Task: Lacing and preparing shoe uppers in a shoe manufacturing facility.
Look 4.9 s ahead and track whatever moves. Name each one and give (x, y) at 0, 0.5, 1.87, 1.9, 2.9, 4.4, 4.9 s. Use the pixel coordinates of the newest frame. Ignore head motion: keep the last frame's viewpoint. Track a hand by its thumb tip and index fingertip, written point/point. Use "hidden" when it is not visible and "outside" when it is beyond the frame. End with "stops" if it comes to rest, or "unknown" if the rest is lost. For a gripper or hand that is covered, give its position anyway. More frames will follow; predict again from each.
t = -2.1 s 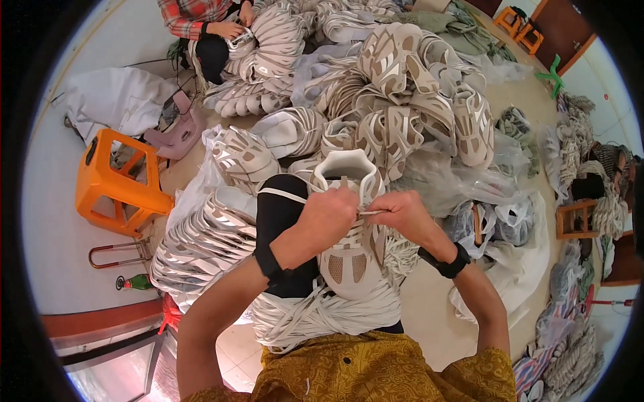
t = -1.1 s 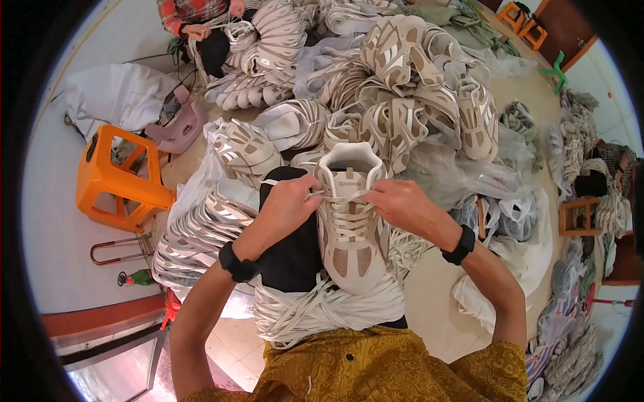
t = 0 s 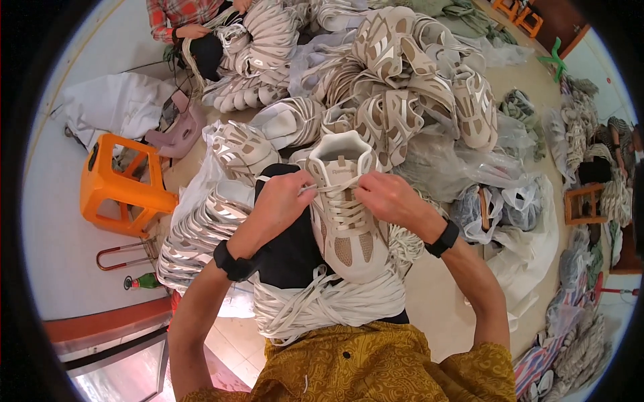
flat off-white shoelace: (341, 196) (337, 192) (341, 192) (340, 192) (341, 191) (324, 212) (320, 215)
left hand: (313, 191)/(310, 184) (325, 170)/(330, 165) (206, 167)/(215, 159) (181, 164)/(191, 154) (163, 161)/(166, 154) (307, 202)/(309, 196) (291, 183)/(298, 180)
right hand: (366, 198)/(367, 194) (345, 188)/(347, 181) (456, 165)/(446, 165) (478, 159)/(466, 157) (389, 167)/(383, 164) (336, 216)/(334, 208) (334, 218)/(331, 208)

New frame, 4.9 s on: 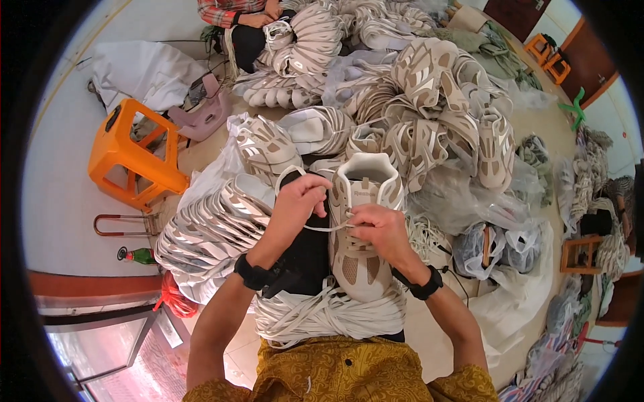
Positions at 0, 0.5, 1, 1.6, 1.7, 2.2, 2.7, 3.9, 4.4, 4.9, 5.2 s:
flat off-white shoelace: (343, 227) (343, 226) (362, 221) (363, 221) (364, 223) (360, 234) (365, 226) (366, 217) (367, 205) stops
left hand: (321, 191)/(328, 189) (336, 206)/(336, 202) (333, 224)/(334, 217) (341, 216)/(343, 212) (351, 215)/(351, 212) (367, 207)/(366, 207) (365, 208)/(366, 207) (247, 129)/(268, 126) (418, 76)/(431, 90) (167, 118)/(170, 117) (192, 151)/(196, 148)
right hand: (355, 232)/(355, 223) (354, 232)/(353, 223) (339, 246)/(338, 236) (384, 216)/(382, 214) (382, 217)/(382, 216) (378, 217)/(383, 217) (383, 221)/(385, 220) (389, 215)/(388, 204) (339, 219)/(341, 207) (515, 182)/(509, 172) (552, 178)/(544, 171)

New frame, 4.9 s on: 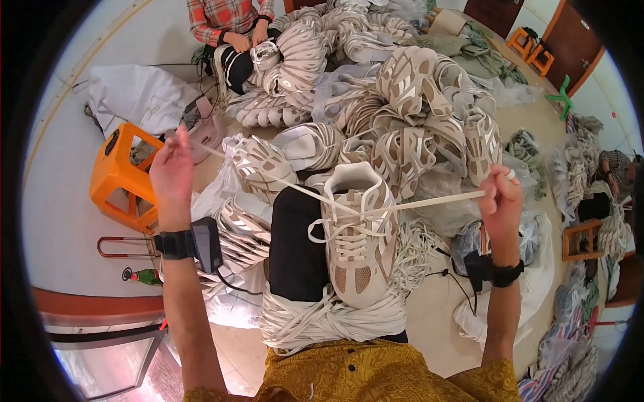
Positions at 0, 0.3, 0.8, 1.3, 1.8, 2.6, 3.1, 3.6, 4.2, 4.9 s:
flat off-white shoelace: (354, 216) (353, 216) (354, 217) (349, 217) (356, 220) (348, 228) (349, 227) (350, 236) (354, 230) (355, 219)
left hand: (166, 143)/(169, 142) (191, 173)/(195, 170) (326, 264)/(328, 259) (165, 192)/(168, 186) (266, 186)/(270, 182) (330, 221)/(331, 217) (331, 216)/(322, 219) (349, 214)/(347, 212) (364, 216)/(364, 214) (270, 150)/(285, 153)
right hand: (495, 176)/(488, 168) (535, 167)/(527, 162) (524, 173)/(517, 166) (539, 177)/(533, 168) (457, 187)/(455, 175) (357, 226)/(356, 222) (379, 212)/(382, 214) (367, 218)/(370, 215) (373, 216)/(376, 211) (397, 213)/(388, 196)

